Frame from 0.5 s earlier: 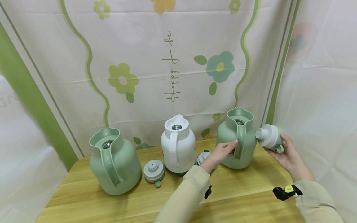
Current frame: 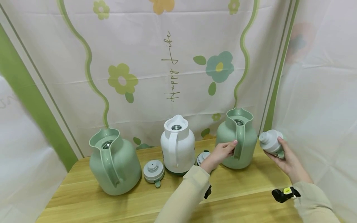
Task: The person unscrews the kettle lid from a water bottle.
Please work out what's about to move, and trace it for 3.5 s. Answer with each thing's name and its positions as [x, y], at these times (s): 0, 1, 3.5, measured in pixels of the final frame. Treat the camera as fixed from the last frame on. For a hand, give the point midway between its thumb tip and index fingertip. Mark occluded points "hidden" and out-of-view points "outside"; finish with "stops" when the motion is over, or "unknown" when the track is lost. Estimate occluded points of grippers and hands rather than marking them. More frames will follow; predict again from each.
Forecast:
grey and green kettle lid: [272, 142] [267, 160] [267, 162]
right hand: [280, 139] [274, 154] [283, 158]

